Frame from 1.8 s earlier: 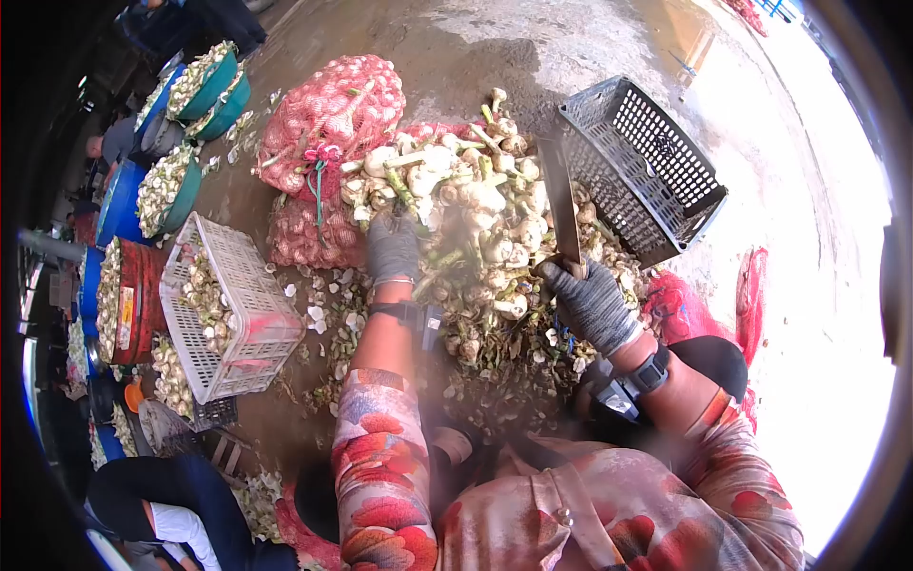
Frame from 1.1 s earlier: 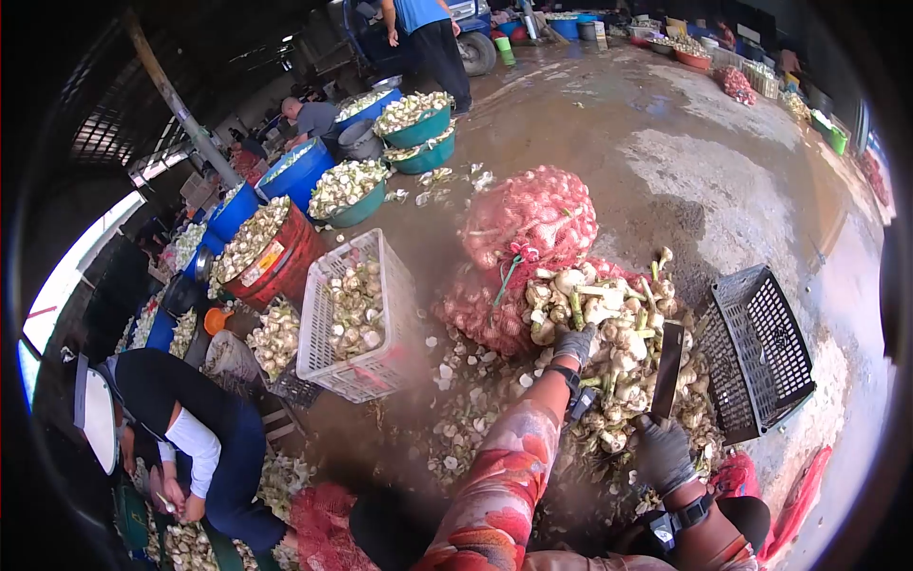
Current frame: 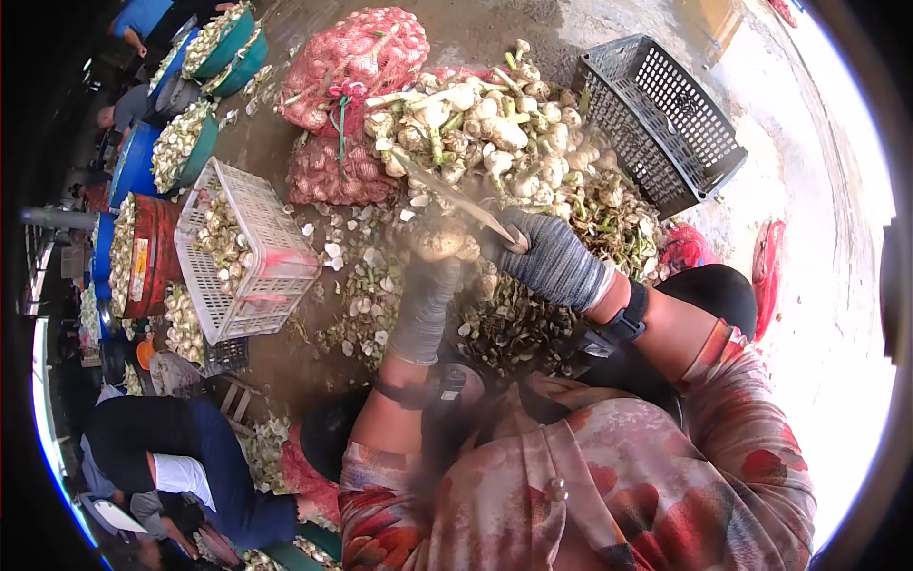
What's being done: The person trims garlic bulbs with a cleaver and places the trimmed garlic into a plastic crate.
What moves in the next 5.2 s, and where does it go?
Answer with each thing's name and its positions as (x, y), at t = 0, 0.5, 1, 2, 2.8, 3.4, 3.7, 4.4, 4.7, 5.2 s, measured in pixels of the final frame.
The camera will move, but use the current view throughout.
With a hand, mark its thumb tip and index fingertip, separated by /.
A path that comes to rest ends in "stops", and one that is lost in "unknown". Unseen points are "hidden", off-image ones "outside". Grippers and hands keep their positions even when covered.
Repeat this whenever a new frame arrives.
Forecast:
metal cleaver: (454, 197) (447, 300) (485, 195) (525, 150) (515, 222) (491, 197) (458, 282) (471, 247) (456, 302) (524, 179)
garlic bulb: (439, 238) (451, 264) (461, 269) hidden hidden hidden hidden hidden hidden hidden
garlic bulb: hidden hidden hidden hidden (461, 264) (463, 246) (456, 248) (447, 267) (461, 260) (306, 254)
left hand: (449, 253)/(467, 245) (472, 293)/(450, 258) (499, 284)/(451, 234) (240, 247)/(258, 230) (475, 249)/(477, 237) (485, 265)/(465, 227) (472, 277)/(456, 251) (480, 273)/(462, 243) (470, 297)/(462, 274) (312, 259)/(326, 245)
right hand: (489, 251)/(495, 237) (525, 297)/(507, 276) (496, 248)/(511, 261) (544, 210)/(552, 209) (549, 253)/(560, 246) (490, 239)/(499, 261) (527, 288)/(514, 259) (529, 258)/(526, 244) (531, 292)/(515, 276) (563, 222)/(572, 219)

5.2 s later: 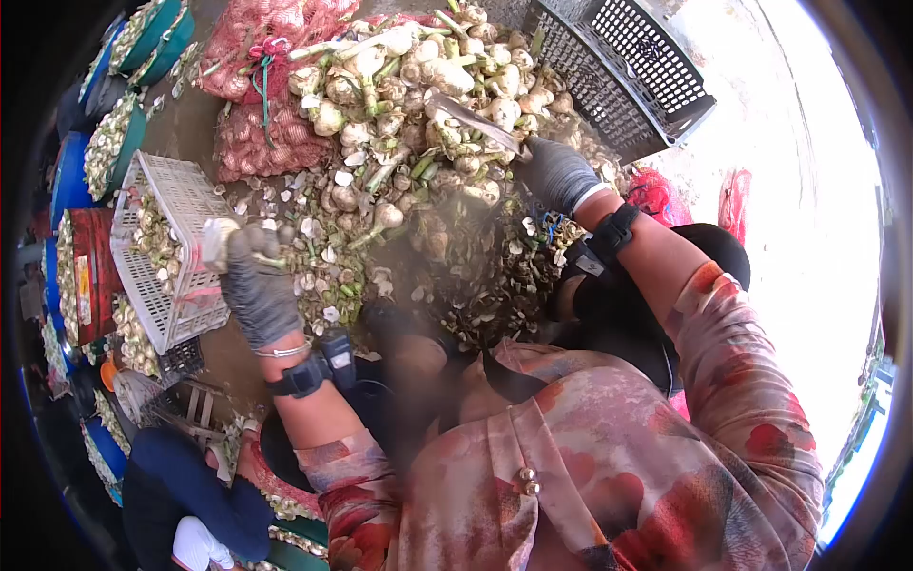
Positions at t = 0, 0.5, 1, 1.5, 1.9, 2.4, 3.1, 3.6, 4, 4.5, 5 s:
metal cleaver: (474, 123) (447, 141) (406, 259) (430, 273) (421, 150) (394, 235) (436, 159) (431, 181) (410, 195) (438, 155) (440, 138)
garlic bulb: hidden hidden (414, 227) (429, 241) (433, 234) hidden hidden hidden hidden hidden hidden
garlic bulb: hidden hidden hidden hidden hidden hidden hidden (368, 211) (379, 227) (403, 230) (402, 196)
left hand: (231, 247)/(247, 227) (446, 248)/(421, 252) (439, 250)/(441, 229) (442, 258)/(431, 236) (473, 249)/(429, 194) (432, 232)/(427, 216) (317, 189)/(310, 177) (385, 214)/(369, 210) (357, 209)/(372, 202) (434, 238)/(422, 225) (430, 210)/(419, 182)
right hand: (521, 169)/(531, 165) (492, 186)/(511, 180) (480, 258)/(473, 239) (498, 254)/(485, 233) (438, 228)/(447, 232) (450, 248)/(451, 215) (474, 195)/(481, 190) (471, 207)/(479, 199) (458, 217)/(465, 201) (469, 202)/(477, 182) (446, 200)/(454, 208)

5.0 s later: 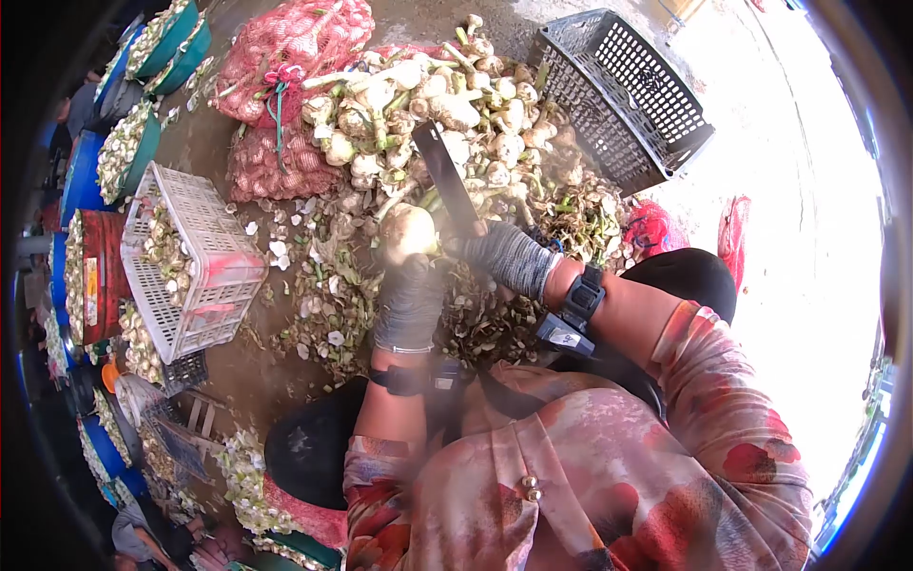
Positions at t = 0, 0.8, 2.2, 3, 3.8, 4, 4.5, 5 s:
metal cleaver: (445, 177) (422, 293) (402, 282) (420, 193) (458, 201) (462, 166) (474, 200) (412, 217)
garlic bulb: (408, 233) (418, 249) (402, 247) (406, 263) (294, 279) (170, 268) hidden hidden
left hand: (434, 248)/(425, 220) (448, 271)/(407, 235) (418, 274)/(383, 240) (437, 272)/(385, 226) (259, 267)/(259, 259) (181, 276)/(193, 266) (368, 231)/(342, 228) (350, 222)/(365, 214)
right hand: (449, 238)/(457, 244) (493, 259)/(476, 242) (478, 274)/(465, 259) (439, 259)/(450, 256) (494, 231)/(515, 228) (483, 210)/(497, 206) (477, 222)/(485, 222) (459, 243)/(473, 232)

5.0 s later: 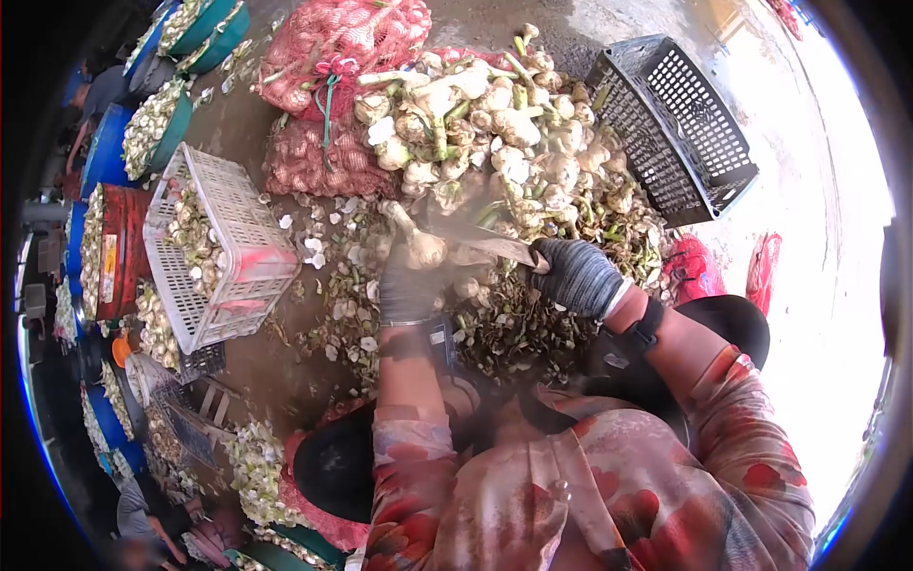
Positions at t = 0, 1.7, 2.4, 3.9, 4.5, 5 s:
metal cleaver: (478, 240) (525, 218) (490, 220) (463, 317) (533, 219) (436, 300)
garlic bulb: (422, 250) (489, 312) hidden hidden hidden hidden
garlic bulb: hidden hidden hidden (468, 273) (302, 281) (433, 258)
left hand: (411, 238)/(424, 229) (531, 337)/(486, 269) (442, 287)/(429, 274) (491, 301)/(482, 273) (336, 265)/(295, 263) (464, 278)/(422, 244)
right hand: (525, 273)/(538, 262) (575, 242)/(578, 241) (531, 257)/(545, 248) (551, 314)/(534, 291) (572, 241)/(576, 233) (516, 293)/(505, 279)

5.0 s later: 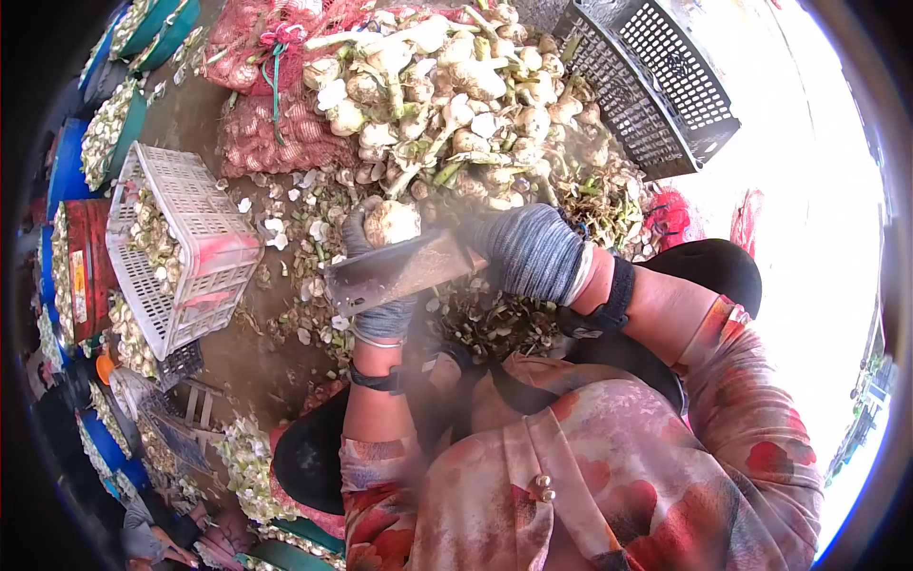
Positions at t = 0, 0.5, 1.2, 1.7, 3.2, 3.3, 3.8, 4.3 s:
metal cleaver: (399, 271) (426, 269) (451, 202) (428, 265) (447, 220) (490, 177) (468, 171) (435, 247)
garlic bulb: (392, 224) (411, 240) hidden hidden hidden hidden hidden hidden
garlic bulb: hidden hidden hidden (417, 224) (413, 231) (315, 225) (183, 331) (235, 335)
left hand: (428, 243)/(379, 209) (444, 250)/(405, 222) (398, 269)/(371, 267) (447, 252)/(417, 219) (437, 237)/(435, 219) (328, 233)/(327, 221) (356, 214)/(343, 197) (402, 222)/(412, 224)
right hand: (489, 256)/(476, 240) (506, 249)/(492, 235) (504, 224)/(513, 213) (510, 262)/(496, 245) (503, 249)/(509, 228) (525, 220)/(540, 212) (503, 214)/(520, 204) (499, 256)/(497, 243)

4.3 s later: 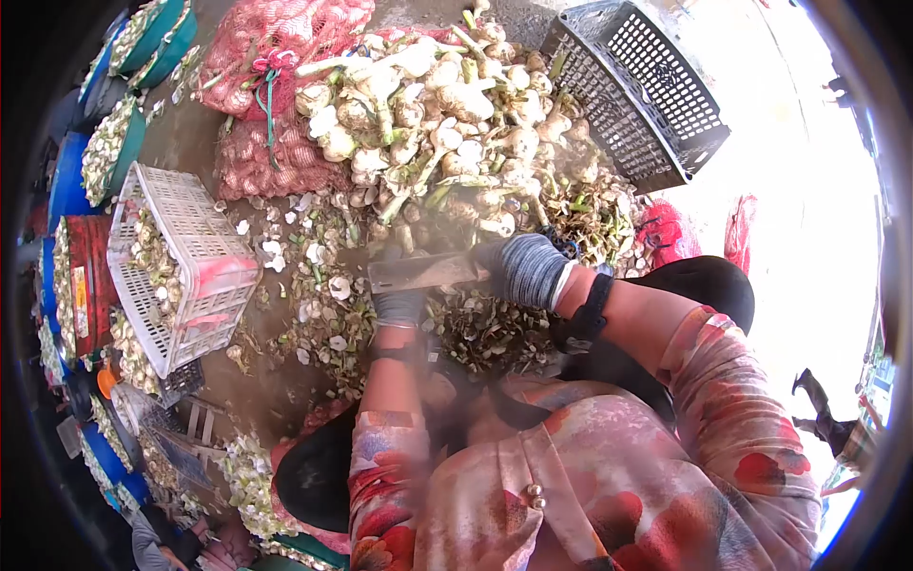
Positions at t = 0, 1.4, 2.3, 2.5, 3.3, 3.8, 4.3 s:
metal cleaver: (425, 271) (424, 323) (308, 355) (300, 352) (365, 245) (410, 265) (416, 284)
garlic bulb: (235, 354) (235, 354) (235, 354) (235, 354) (235, 354) (239, 342) (204, 368)
garlic bulb: (404, 248) (432, 265) (149, 463) (273, 327) (291, 316) hidden hidden
left hand: (394, 245)/(405, 247) (461, 299)/(443, 271) (180, 461)/(136, 439) (298, 347)/(291, 323) (314, 318)/(283, 301) (250, 341)/(233, 336) (217, 350)/(195, 358)
right hand: (488, 278)/(486, 266) (506, 298)/(492, 283) (394, 356)/(380, 321) (360, 331)/(349, 317) (397, 248)/(397, 241) (433, 268)/(434, 253) (457, 284)/(453, 273)

